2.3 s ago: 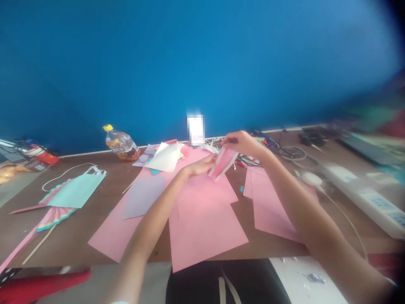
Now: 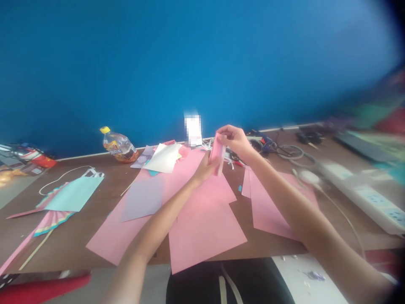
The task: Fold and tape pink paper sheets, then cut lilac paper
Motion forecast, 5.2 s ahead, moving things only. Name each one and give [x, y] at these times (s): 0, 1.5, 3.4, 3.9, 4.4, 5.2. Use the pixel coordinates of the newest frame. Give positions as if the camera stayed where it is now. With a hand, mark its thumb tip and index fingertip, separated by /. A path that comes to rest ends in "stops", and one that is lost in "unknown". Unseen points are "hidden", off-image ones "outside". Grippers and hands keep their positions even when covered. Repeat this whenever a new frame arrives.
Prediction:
folded pink paper strip: [218, 154] [223, 154] [214, 158] [212, 156] [213, 160] [206, 156]
left hand: [223, 155]/[220, 151] [231, 170]/[232, 168] [216, 154]/[217, 160] [211, 150]/[217, 158] [214, 152]/[215, 163] [203, 161]/[206, 162]
right hand: [217, 138]/[217, 135] [220, 138]/[215, 136] [213, 145]/[213, 146] [213, 142]/[210, 140] [215, 150]/[212, 146] [221, 159]/[213, 161]

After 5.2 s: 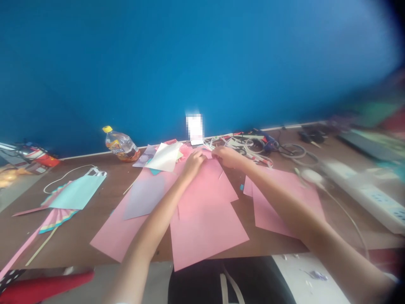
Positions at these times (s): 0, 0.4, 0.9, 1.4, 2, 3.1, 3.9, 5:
folded pink paper strip: [208, 155] [207, 158] [206, 158] [203, 158] [202, 158] [169, 144] [154, 141] [159, 153]
pink paper sheet: [283, 200] [283, 200] [283, 200] [283, 200] [283, 200] [283, 200] [283, 200] [277, 210]
left hand: [205, 160]/[208, 161] [207, 162]/[207, 163] [204, 161]/[206, 158] [195, 159]/[198, 155] [197, 159]/[198, 157] [169, 147]/[169, 142] [161, 144]/[149, 133] [266, 253]/[266, 227]
right hand: [222, 157]/[215, 160] [214, 159]/[212, 162] [215, 159]/[213, 161] [214, 160]/[213, 161] [213, 158]/[212, 156] [220, 154]/[215, 144] [221, 153]/[216, 145] [215, 153]/[220, 154]

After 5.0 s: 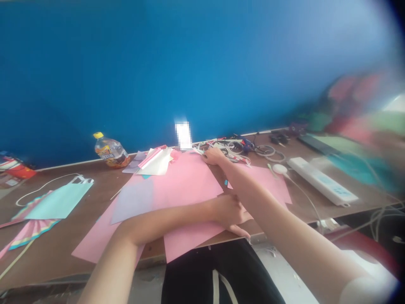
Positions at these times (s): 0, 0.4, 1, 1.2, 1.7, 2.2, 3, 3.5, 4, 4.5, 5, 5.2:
pink paper sheet: [252, 194] [237, 186] [218, 176] [202, 170] [193, 169] [193, 161] [195, 159] [191, 160] [186, 155] [185, 154] [182, 153] [180, 150]
right hand: [202, 156]/[207, 157] [202, 156]/[207, 157] [202, 153]/[206, 158] [202, 147]/[205, 154] [192, 158]/[191, 157] [198, 152]/[199, 153] [201, 150]/[201, 152] [210, 147]/[210, 143] [199, 161]/[191, 152] [202, 162]/[192, 154] [202, 160]/[196, 163] [206, 157]/[201, 158]

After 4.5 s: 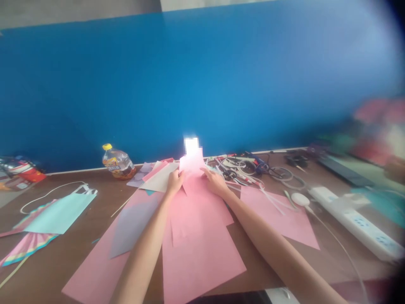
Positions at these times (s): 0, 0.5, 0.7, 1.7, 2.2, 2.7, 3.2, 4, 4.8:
pink paper sheet: [193, 171] [191, 170] [189, 165] [198, 184] [203, 190] [204, 197] [207, 205] stops
left hand: [184, 171]/[181, 178] [181, 169]/[180, 175] [178, 168]/[179, 171] [187, 177]/[187, 177] [182, 177]/[182, 175] [183, 180]/[183, 175] [193, 188]/[188, 187] stops
right hand: [211, 181]/[201, 170] [211, 179]/[205, 180] [215, 175]/[210, 176] [212, 170]/[215, 157] [216, 172]/[211, 167] [212, 176]/[208, 175] [218, 167]/[215, 168] [233, 164]/[230, 163] [252, 164]/[251, 160]

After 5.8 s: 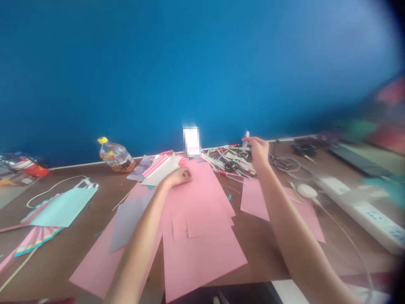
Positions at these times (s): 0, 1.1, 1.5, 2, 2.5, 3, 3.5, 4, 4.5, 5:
thin roll of tape: [246, 141] [205, 164] [194, 163] [194, 161] [193, 162] [194, 164] [192, 164] [190, 165] [190, 166] [193, 168]
left hand: [193, 180]/[189, 178] [207, 173]/[206, 174] [196, 165]/[197, 167] [190, 161]/[192, 165] [190, 161]/[190, 164] [188, 161]/[189, 163] [186, 160]/[188, 162] [185, 159]/[185, 164] [183, 160]/[185, 164] [186, 159]/[189, 165]
right hand: [249, 145]/[243, 140] [207, 159]/[204, 157] [214, 162]/[213, 159] [222, 171]/[221, 170] [225, 171]/[224, 172] [229, 164]/[227, 164] [209, 166]/[207, 165] [213, 165]/[209, 163] [209, 168]/[204, 165] [213, 164]/[208, 164]

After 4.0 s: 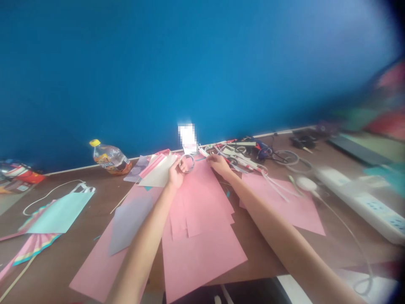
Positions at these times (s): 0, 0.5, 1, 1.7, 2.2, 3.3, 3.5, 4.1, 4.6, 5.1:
left hand: [181, 159]/[182, 163] [179, 159]/[181, 163] [182, 158]/[185, 164] [196, 167]/[199, 166] [198, 169]/[201, 167] [198, 167]/[200, 166] [198, 167]/[200, 166] [198, 168]/[198, 170] stops
right hand: [210, 163]/[206, 161] [207, 165]/[202, 162] [210, 162]/[205, 161] [203, 163]/[201, 163] [204, 164]/[203, 166] [203, 168]/[203, 170] [203, 168]/[204, 170] [205, 167]/[205, 168] [209, 164]/[208, 165] [214, 159]/[215, 161]

